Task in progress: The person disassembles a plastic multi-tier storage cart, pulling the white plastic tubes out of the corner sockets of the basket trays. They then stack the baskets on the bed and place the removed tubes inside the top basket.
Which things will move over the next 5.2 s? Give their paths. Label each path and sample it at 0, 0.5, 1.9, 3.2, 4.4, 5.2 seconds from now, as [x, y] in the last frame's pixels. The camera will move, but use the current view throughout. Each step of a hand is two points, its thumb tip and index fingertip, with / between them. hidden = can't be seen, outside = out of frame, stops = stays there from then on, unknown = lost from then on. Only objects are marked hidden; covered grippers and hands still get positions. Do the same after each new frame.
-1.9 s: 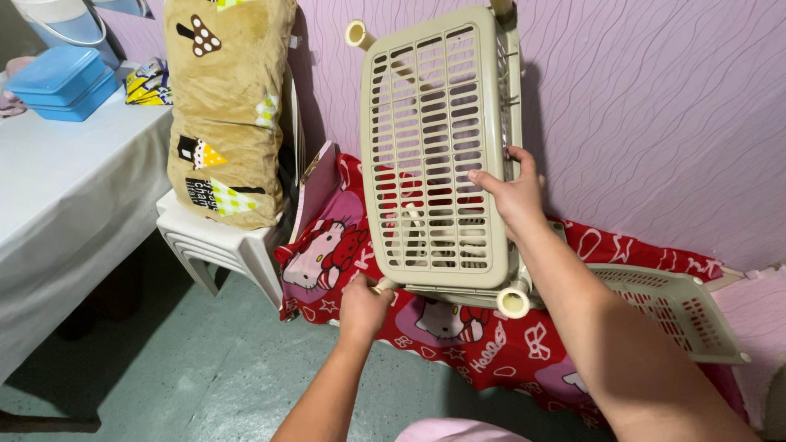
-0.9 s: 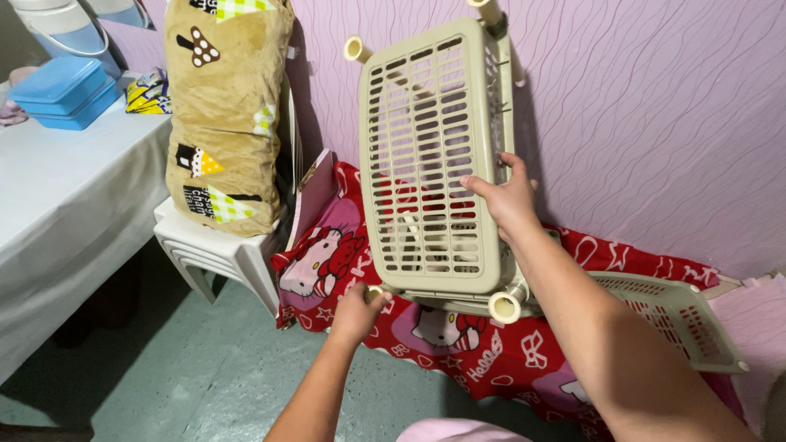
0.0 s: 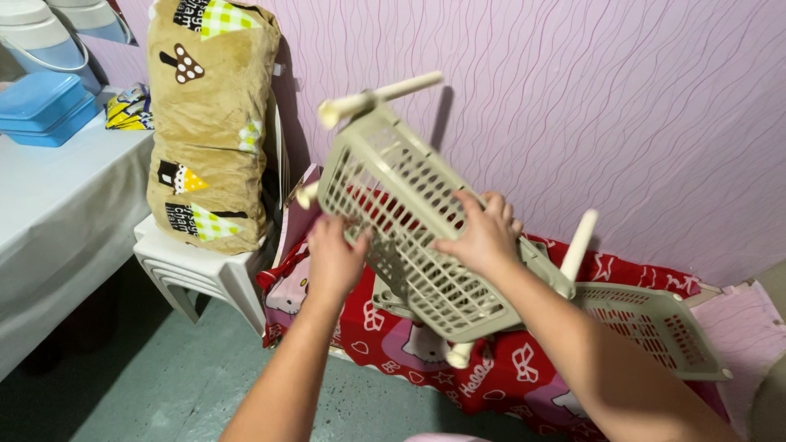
beige basket tray with four tube posts: [424, 233] [425, 249] [429, 363] [453, 380] outside outside
left hand: [369, 235]/[351, 223] [349, 176]/[301, 154] [312, 376]/[306, 358] outside/[386, 420] [270, 324]/[197, 291] [223, 335]/[203, 342]
right hand: [433, 253]/[458, 195] [434, 284]/[431, 228] [607, 372]/[638, 358] [367, 437]/[385, 419] outside [574, 421]/[575, 391]

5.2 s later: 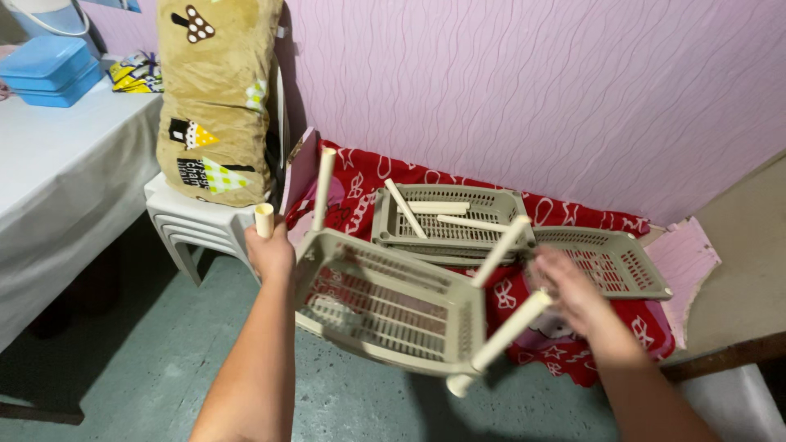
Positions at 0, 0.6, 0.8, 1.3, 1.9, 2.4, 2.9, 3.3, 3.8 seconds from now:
beige basket tray with four tube posts: [387, 304] [395, 310] [399, 316] [408, 321] [404, 338] [395, 344] [394, 338] [394, 373] [394, 373]
left hand: [280, 207]/[262, 217] [320, 248]/[302, 246] [330, 267]/[311, 265] [335, 290]/[326, 298] [346, 326]/[343, 323] [341, 340]/[340, 335] [343, 335]/[341, 330] [349, 312]/[342, 305] [407, 278]/[406, 274]
right hand: [539, 260]/[541, 251] [513, 322]/[514, 317] [510, 325]/[512, 320] [494, 340]/[499, 333] [464, 361]/[467, 355] [451, 374]/[455, 369] [449, 370]/[453, 365] [464, 331]/[466, 328] [531, 279]/[543, 275]

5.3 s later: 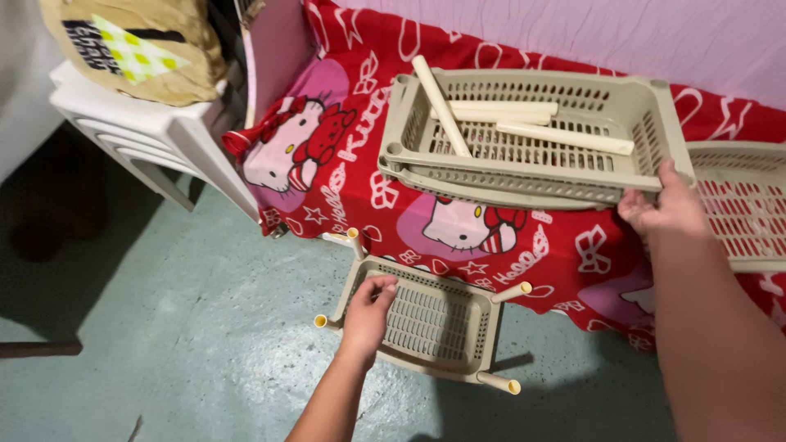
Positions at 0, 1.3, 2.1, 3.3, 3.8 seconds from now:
beige slotted basket tray: [534, 129] [507, 239] [458, 292] [526, 269] [531, 305]
white plastic tube: [442, 107] [380, 183] [349, 214] [383, 204] [392, 253]
left hand: [393, 283]/[397, 277] [227, 256]/[217, 225] [92, 356]/[138, 308] [59, 404]/[117, 362] outside
right hand: [669, 152]/[652, 159] outside outside outside outside

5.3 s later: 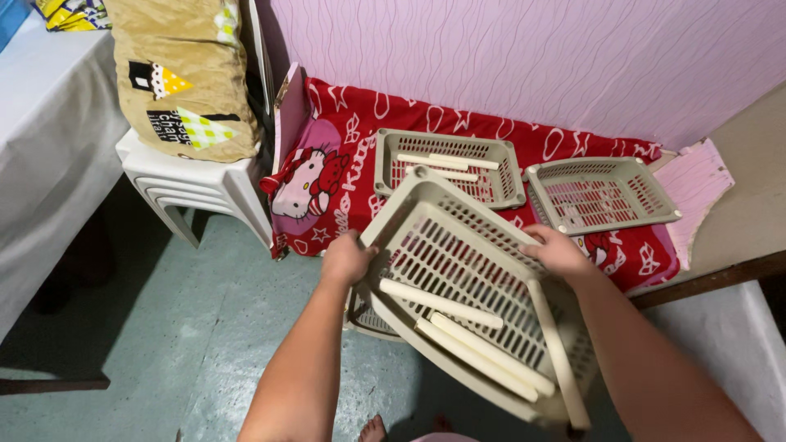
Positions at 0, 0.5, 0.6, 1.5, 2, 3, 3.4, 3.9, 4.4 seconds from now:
beige slotted basket tray: [473, 301] [462, 290] [461, 290] [432, 271] [418, 279] stops
white plastic tube: [556, 352] [512, 316] [501, 318] [447, 287] [428, 292] stops
left hand: [379, 247]/[361, 236] [359, 273]/[342, 267] [360, 278]/[342, 272] [358, 270]/[359, 255] [348, 284]/[349, 268] [344, 282]/[344, 269] [346, 280]/[345, 268] [345, 287]/[346, 284] [354, 269]/[349, 252]
right hand: [514, 244]/[513, 226] [560, 310]/[568, 300] [558, 315]/[560, 302] [509, 285]/[515, 282] [484, 292]/[491, 286] [478, 290]/[481, 285] [478, 287]/[480, 283] [477, 292]/[480, 287] [476, 295]/[480, 290]

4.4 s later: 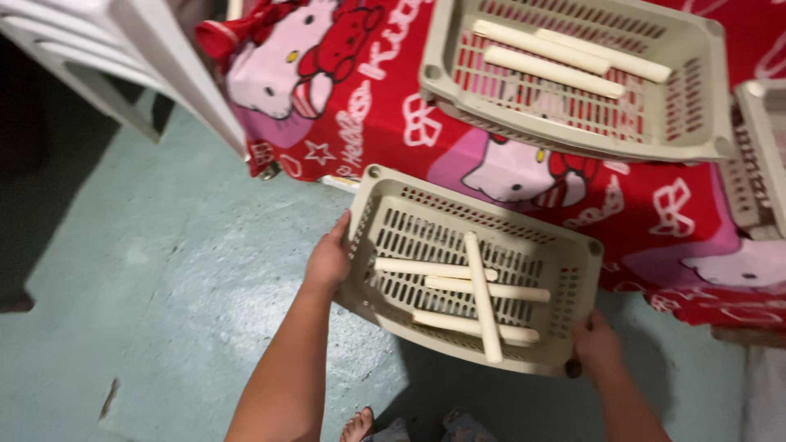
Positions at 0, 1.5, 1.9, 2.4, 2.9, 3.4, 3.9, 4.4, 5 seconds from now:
beige slotted basket tray: [467, 270] [464, 277] [464, 277] [465, 284] [467, 280] [473, 285] [460, 284] stops
white plastic tube: [483, 297] [507, 288] [497, 296] [501, 310] [505, 296] [508, 274] [499, 248] [497, 249] [517, 261]
left hand: [354, 238]/[349, 202] [359, 263]/[351, 225] [359, 265]/[353, 227] [373, 231]/[370, 199] [376, 203]/[376, 180] [396, 204]/[387, 180] [420, 258]/[421, 244] [428, 262]/[440, 245] [432, 275]/[437, 248]
right hand: [573, 320]/[579, 308] [561, 343]/[565, 346] [557, 339]/[562, 334] [573, 281]/[598, 251] [566, 258]/[589, 231] [586, 234]/[591, 227] [535, 284]/[540, 267] [533, 280]/[538, 259] [551, 288]/[560, 274]

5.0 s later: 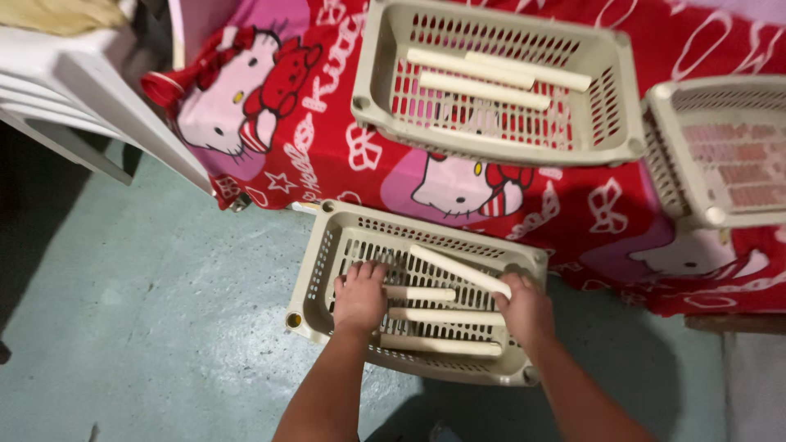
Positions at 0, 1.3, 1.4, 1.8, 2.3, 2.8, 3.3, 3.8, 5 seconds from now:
white plastic tube: [462, 270] [656, 277] [647, 275] [635, 277] [628, 267] [638, 261] [606, 244] [610, 244] [646, 250]
left hand: [380, 291]/[384, 265] [400, 320]/[398, 290] [399, 321]/[398, 292] [377, 320]/[372, 291] [362, 334]/[357, 308] [383, 320]/[379, 297] [424, 297]/[419, 277] [434, 284]/[429, 263] [423, 308]/[417, 284]
right hand: [494, 294]/[502, 279] [679, 282]/[692, 258] [668, 282]/[679, 258] [641, 283]/[652, 261] [637, 273]/[640, 250] [657, 276]/[653, 259] [625, 236]/[619, 232] [631, 237]/[628, 230] [591, 337]/[589, 280]

